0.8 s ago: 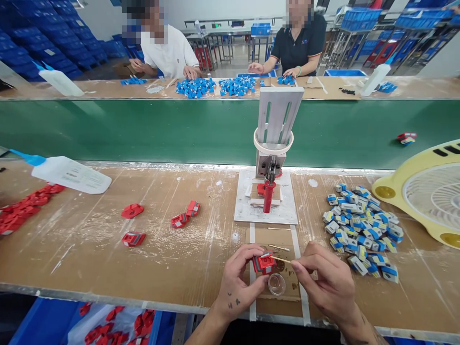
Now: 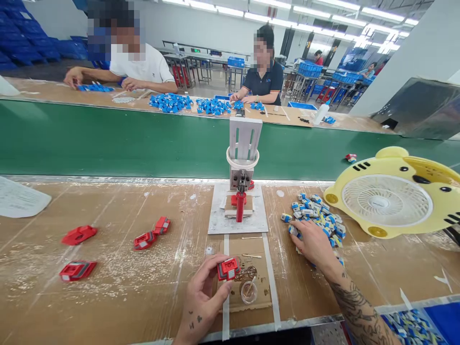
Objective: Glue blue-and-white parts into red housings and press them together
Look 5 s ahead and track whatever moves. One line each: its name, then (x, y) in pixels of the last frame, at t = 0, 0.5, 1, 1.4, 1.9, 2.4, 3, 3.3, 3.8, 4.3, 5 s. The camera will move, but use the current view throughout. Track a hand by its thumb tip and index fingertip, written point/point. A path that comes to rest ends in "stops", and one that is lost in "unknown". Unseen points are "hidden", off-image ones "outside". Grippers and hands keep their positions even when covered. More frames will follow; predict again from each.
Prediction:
red plastic housing: (228, 269) (240, 278) (240, 287) (237, 304) (244, 302) (242, 265) (210, 212) (219, 206) (235, 202) stops
blue-and-white part: (293, 231) (274, 265) (269, 269) (253, 297) (258, 295) hidden hidden hidden hidden hidden hidden
red press lever: (239, 207) (239, 207) (239, 207) (239, 207) (239, 207) (239, 207) (237, 212) (247, 187) (244, 208) (244, 212) (240, 208)
left hand: (227, 279)/(226, 260) (242, 292)/(239, 262) (241, 299)/(241, 264) (233, 281)/(245, 280) (243, 278)/(252, 281) (240, 280)/(236, 254) (214, 220)/(212, 210) (219, 213)/(219, 205) (237, 208)/(237, 200) (236, 209)/(238, 202) (155, 235)/(166, 223)
right hand: (293, 233)/(288, 228) (269, 272)/(266, 256) (272, 272)/(262, 263) (260, 297)/(245, 298) (266, 300)/(248, 294) (253, 272)/(249, 260) (230, 220)/(237, 220) (244, 176)/(251, 207) (239, 198)/(250, 220) (236, 221)/(244, 228) (270, 221)/(264, 209)

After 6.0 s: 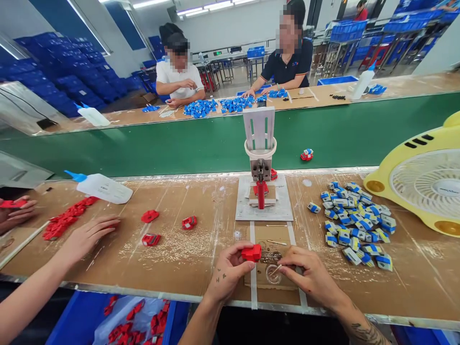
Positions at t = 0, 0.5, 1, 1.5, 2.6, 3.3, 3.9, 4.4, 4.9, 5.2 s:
red plastic housing: (252, 253) (245, 259) (263, 262) (260, 259) (251, 258) (265, 265) (253, 257) (237, 254) (240, 253) (260, 251)
blue-and-white part: hidden hidden hidden hidden hidden hidden hidden hidden (307, 224) (296, 243)
wooden glue stick: (277, 269) (283, 268) (274, 259) (277, 260) (280, 273) (274, 256) (282, 267) (268, 259) stops
left hand: (256, 264)/(254, 248) (251, 271)/(247, 250) (266, 272)/(267, 256) (264, 267)/(266, 254) (250, 265)/(252, 249) (266, 274)/(266, 256) (255, 264)/(254, 250) (240, 258)/(236, 240) (235, 261)/(238, 239) (262, 267)/(256, 237)
right hand: (276, 265)/(273, 270) (287, 258)/(288, 268) (282, 250)/(281, 258) (283, 249)/(286, 262) (280, 262)/(285, 277) (280, 247)/(280, 259) (282, 260)/(282, 273) (310, 216)/(310, 221) (304, 225)/(297, 216) (299, 251)/(290, 231)

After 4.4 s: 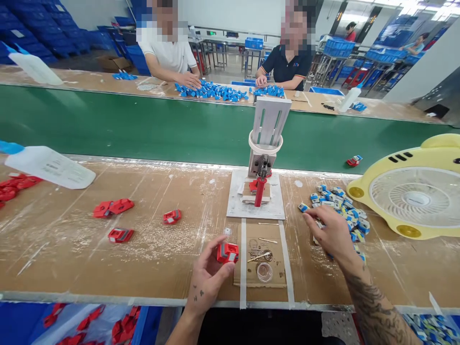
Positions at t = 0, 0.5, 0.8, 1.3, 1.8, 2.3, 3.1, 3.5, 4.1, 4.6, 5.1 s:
red plastic housing: (228, 253) (232, 253) (258, 254) (259, 258) (258, 254) (261, 258) (254, 231) (231, 193) (254, 188) stops
blue-and-white part: hidden (300, 224) (296, 244) (283, 256) (276, 252) (276, 256) (266, 236) hidden hidden hidden hidden
red press lever: (259, 193) (259, 193) (259, 193) (259, 193) (259, 193) (259, 193) (259, 193) (257, 197) (279, 182) (265, 197) (259, 192)
left hand: (233, 258)/(227, 239) (230, 262)/(230, 238) (261, 269)/(255, 236) (261, 274)/(255, 244) (255, 266)/(254, 250) (263, 270)/(261, 243) (256, 243)/(253, 223) (237, 200)/(233, 190) (260, 194)/(258, 186) (256, 193)/(257, 185) (199, 204)/(204, 198)
right hand: (303, 216)/(301, 221) (298, 225)/(291, 216) (300, 252)/(289, 231) (280, 264)/(277, 246) (274, 261)/(270, 242) (277, 265)/(269, 248) (260, 227)/(252, 229) (248, 208)/(260, 211) (276, 175)/(284, 203) (254, 206)/(260, 212) (280, 207)/(278, 210)

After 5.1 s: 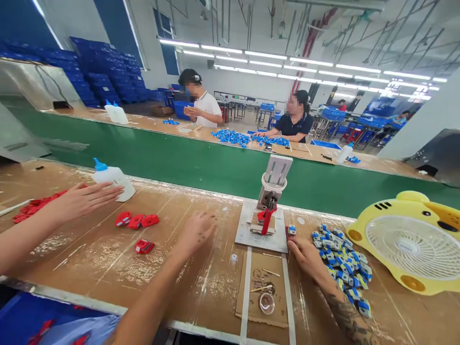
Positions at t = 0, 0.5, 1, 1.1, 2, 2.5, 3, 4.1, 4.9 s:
red plastic housing: (194, 236) (200, 235) (227, 256) (226, 256) (233, 275) (247, 279) (242, 269) (245, 277) (260, 285)
wooden glue stick: (260, 289) (260, 289) (260, 290) (261, 288) (278, 304) (271, 307) (273, 302) (281, 294) (273, 285)
left hand: (216, 227)/(220, 222) (201, 237)/(205, 234) (229, 261)/(233, 252) (228, 261)/(232, 253) (235, 284)/(239, 268) (245, 291)/(245, 272) (243, 284)/(245, 262) (248, 288)/(247, 269) (259, 299)/(263, 278)
right hand: (285, 240)/(283, 244) (274, 285)/(271, 290) (269, 287)/(270, 291) (270, 287)/(269, 290) (295, 303)/(291, 316) (274, 306)/(269, 317) (273, 298)/(274, 310) (286, 291)/(284, 302) (281, 277)/(282, 292)

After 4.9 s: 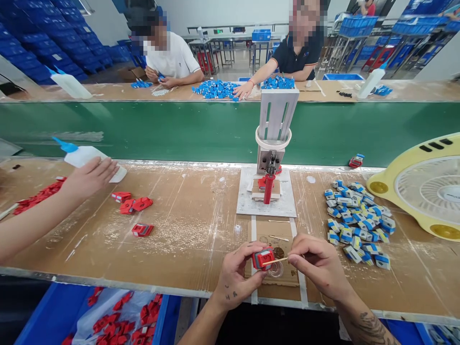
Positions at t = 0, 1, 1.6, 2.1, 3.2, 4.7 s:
red plastic housing: (263, 258) (254, 253) (255, 252) (262, 257) (250, 249) (282, 268)
left hand: (264, 269)/(266, 251) (251, 263)/(256, 246) (254, 263)/(257, 248) (262, 270)/(264, 253) (245, 255)/(246, 245) (285, 277)/(283, 244)
right hand: (286, 253)/(288, 265) (289, 255)/(298, 271) (293, 253)/(299, 268) (282, 248)/(286, 263) (314, 236)/(316, 243) (287, 272)/(279, 258)

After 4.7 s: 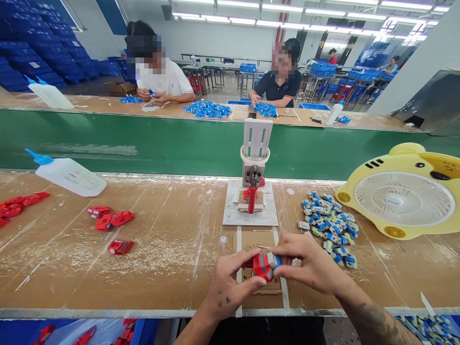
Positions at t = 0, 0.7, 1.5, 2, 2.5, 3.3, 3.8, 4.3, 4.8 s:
red plastic housing: (262, 266) (235, 222) (248, 196) (246, 194) (245, 197) (248, 194) stops
red plastic housing: (120, 247) (120, 247) (120, 247) (120, 247) (120, 247) (123, 247) (228, 253) (234, 254) (240, 268)
wooden glue stick: (261, 274) (261, 274) (261, 274) (261, 274) (261, 274) (261, 274) (262, 274) (266, 273) (272, 268)
red press lever: (252, 200) (252, 200) (264, 198) (260, 207) (253, 202) stops
left hand: (266, 278)/(265, 249) (238, 227)/(237, 217) (255, 201)/(254, 196) (252, 201)/(252, 195) (242, 204)/(246, 195) (126, 240)/(126, 241) (224, 257)/(228, 244) (234, 261)/(229, 249) (243, 282)/(238, 262)
right hand: (268, 272)/(262, 263) (261, 211)/(259, 220) (256, 193)/(263, 210) (254, 211)/(263, 225) (249, 211)/(256, 218) (278, 249)/(273, 248) (262, 267)/(261, 275) (269, 264)/(270, 275) (275, 257)/(277, 268)

